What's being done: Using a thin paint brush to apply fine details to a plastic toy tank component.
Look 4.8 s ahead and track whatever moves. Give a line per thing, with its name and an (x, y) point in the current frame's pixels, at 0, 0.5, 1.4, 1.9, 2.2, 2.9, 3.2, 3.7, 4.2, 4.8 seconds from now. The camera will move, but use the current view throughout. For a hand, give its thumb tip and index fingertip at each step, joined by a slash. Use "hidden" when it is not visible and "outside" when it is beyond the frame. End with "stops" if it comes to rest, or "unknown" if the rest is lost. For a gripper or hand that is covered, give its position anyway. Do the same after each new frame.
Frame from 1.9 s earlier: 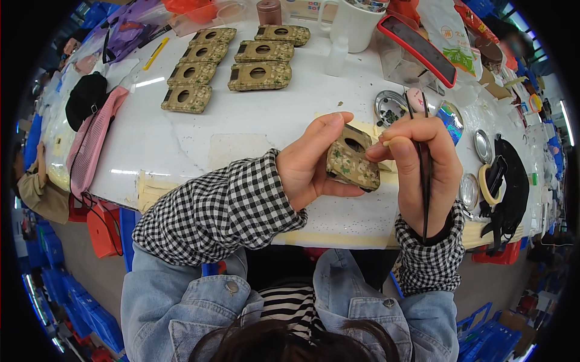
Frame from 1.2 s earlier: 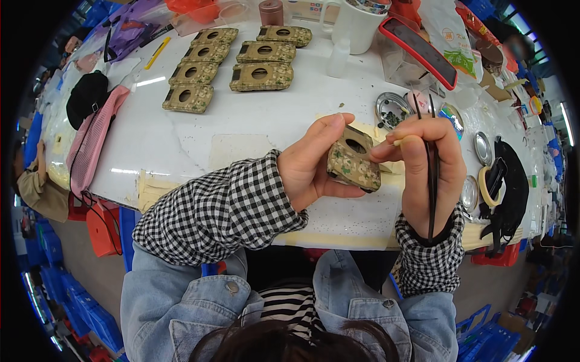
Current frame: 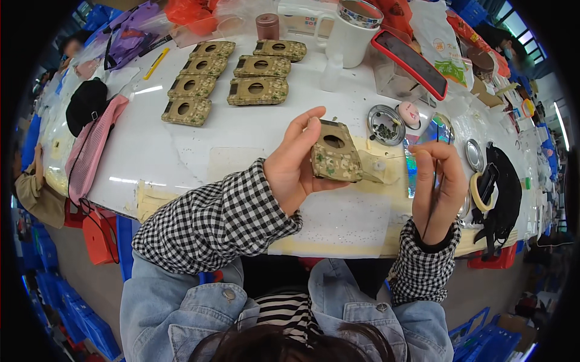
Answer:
camouflage toy tank hull: (336, 152) (335, 150) (344, 164) (341, 161) (337, 157) (331, 151) stops
black tweezers: (435, 186) (436, 190) (411, 189) (440, 188) (406, 182) (410, 236) (407, 232) stops
thin applicator brush: (401, 155) (407, 156) (375, 171) (406, 163) (388, 162) stops
left hand: (309, 115)/(325, 112) (315, 117)/(327, 112) (325, 123)/(340, 123) (320, 122)/(334, 119) (317, 120)/(330, 116) (309, 117)/(329, 115) stops
right hand: (418, 152)/(422, 152) (421, 158)/(429, 156) (382, 165)/(388, 161) (424, 160)/(423, 157) (392, 160)/(400, 155) (389, 237)/(395, 213) (387, 232)/(387, 227) stops

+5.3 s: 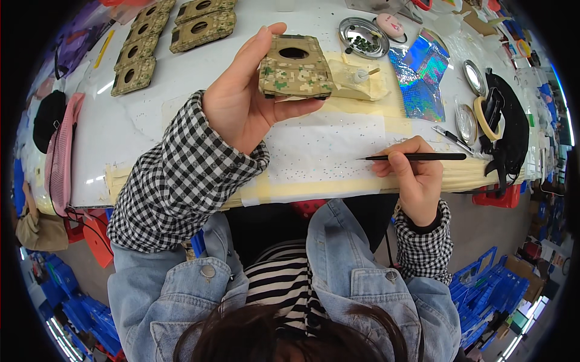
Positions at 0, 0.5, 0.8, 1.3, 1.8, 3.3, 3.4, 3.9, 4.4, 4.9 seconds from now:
camouflage toy tank hull: (295, 67) (304, 76) (309, 78) hidden hidden (310, 78) (310, 79) (309, 76) (307, 74) (300, 70)
black tweezers: (413, 157) (440, 99) (417, 89) (408, 88) hidden (407, 90) (408, 90) (407, 88) (455, 116) (449, 140)
left hand: (255, 34)/(291, 29) (266, 37)/(295, 34) (268, 37)/(297, 36) unknown
right hand: (393, 152)/(389, 154) (422, 87)/(415, 84) (381, 78)/(378, 73) (384, 76)/(375, 77) unknown

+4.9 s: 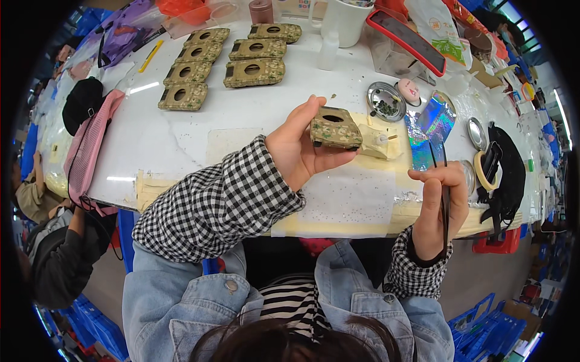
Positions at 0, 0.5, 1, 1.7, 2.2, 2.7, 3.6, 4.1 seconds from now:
camouflage toy tank hull: (335, 129) (333, 127) (333, 131) (338, 135) (339, 136) (340, 136) (332, 129) (323, 120)
black tweezers: (444, 195) (441, 176) (419, 166) (435, 170) (417, 161) (418, 162) (438, 167) (436, 182)
thin applicator brush: (390, 138) (390, 138) (391, 138) (401, 141) (380, 134) (380, 134) (409, 133) (385, 141)
right hand: (429, 176)/(424, 174) (428, 151)/(426, 154) (401, 143)/(407, 133) (410, 141)/(414, 135) (397, 132)/(393, 128) (397, 131)/(393, 127) (423, 132)/(423, 131) (418, 169)/(429, 135)

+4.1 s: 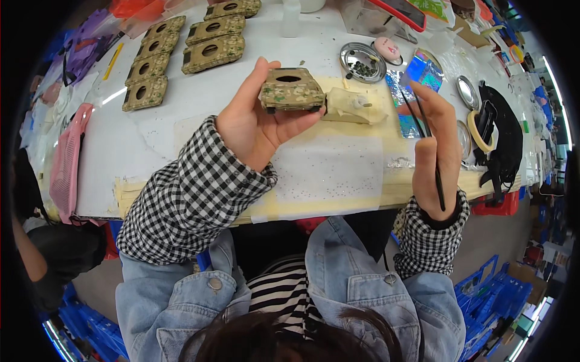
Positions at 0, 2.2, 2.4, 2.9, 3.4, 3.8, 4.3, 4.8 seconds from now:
camouflage toy tank hull: (291, 90) hidden hidden (293, 94) (293, 94) (293, 94) (294, 94) (301, 103)
black tweezers: (430, 145) (416, 183) (416, 182) (416, 182) (416, 182) (416, 182) (418, 182) (443, 146)
right hand: (406, 131)/(415, 92) (396, 180)/(389, 176) (395, 180)/(388, 176) unknown

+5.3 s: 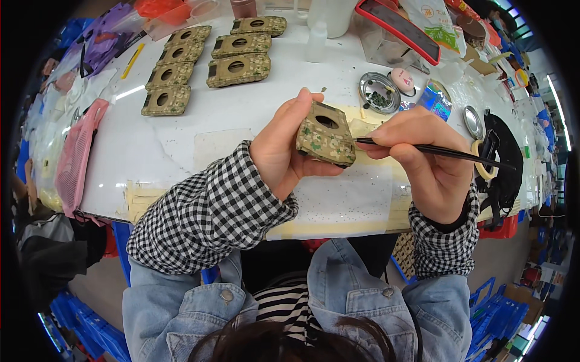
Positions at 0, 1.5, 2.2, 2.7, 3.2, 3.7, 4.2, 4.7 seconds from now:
camouflage toy tank hull: (326, 135) (327, 135) (326, 132) (321, 128) (322, 131) (322, 133) (323, 133) (316, 124)
black tweezers: (433, 149) hidden (457, 155) (409, 163) (435, 167) (417, 153) (416, 153) (425, 157)
thin applicator brush: (384, 138) (384, 138) (384, 138) (383, 138) (399, 136) (374, 129) (373, 129) (396, 129)

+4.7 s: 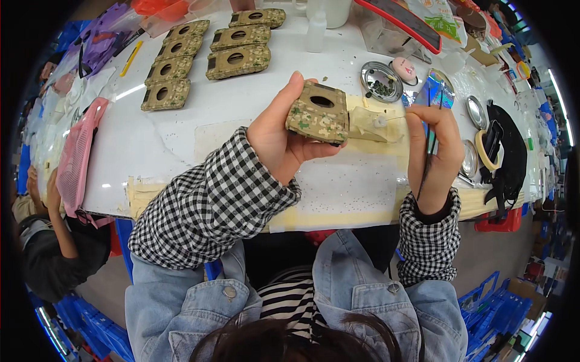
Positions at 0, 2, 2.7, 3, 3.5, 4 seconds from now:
camouflage toy tank hull: (318, 113) (317, 101) (318, 101) (317, 101) (317, 100) (317, 109)
black tweezers: (430, 145) (384, 162) (382, 161) (383, 161) (383, 162) (437, 151)
thin applicator brush: (399, 117) (385, 125) stops
left hand: (291, 75)/(327, 87) (286, 63)/(326, 82) (288, 63)/(327, 81) (286, 64)/(326, 79) (287, 64)/(326, 80) (290, 72)/(320, 74)
right hand: (410, 116)/(416, 112) (356, 162)/(355, 159) (354, 161)/(353, 160) (354, 161)/(353, 161) (356, 162)/(353, 161) (437, 146)/(418, 138)

